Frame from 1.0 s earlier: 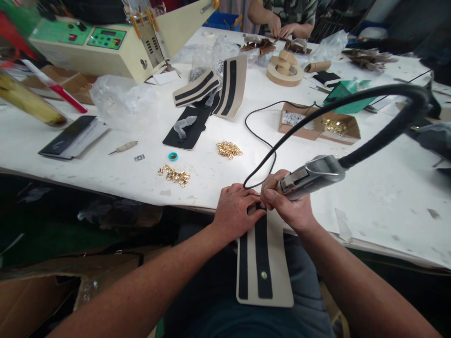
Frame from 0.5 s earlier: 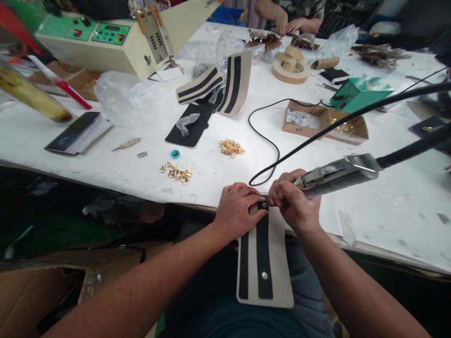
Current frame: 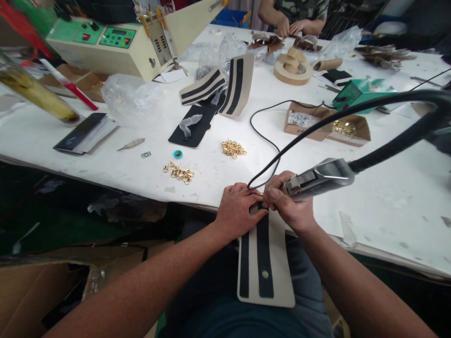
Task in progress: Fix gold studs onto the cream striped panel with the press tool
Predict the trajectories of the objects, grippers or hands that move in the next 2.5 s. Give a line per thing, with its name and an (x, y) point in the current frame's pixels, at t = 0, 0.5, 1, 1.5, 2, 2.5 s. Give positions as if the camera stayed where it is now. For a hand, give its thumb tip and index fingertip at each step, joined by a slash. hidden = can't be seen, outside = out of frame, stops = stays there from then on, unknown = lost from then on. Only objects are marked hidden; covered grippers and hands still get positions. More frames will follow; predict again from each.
grey corded press tool: (316, 179) (319, 177) (334, 178) (320, 177) (322, 173) (317, 177)
right hand: (256, 194)/(262, 199) (261, 194)/(266, 196) (271, 192)/(272, 193) (257, 194)/(263, 197) (261, 190)/(265, 195) (260, 191)/(265, 198)

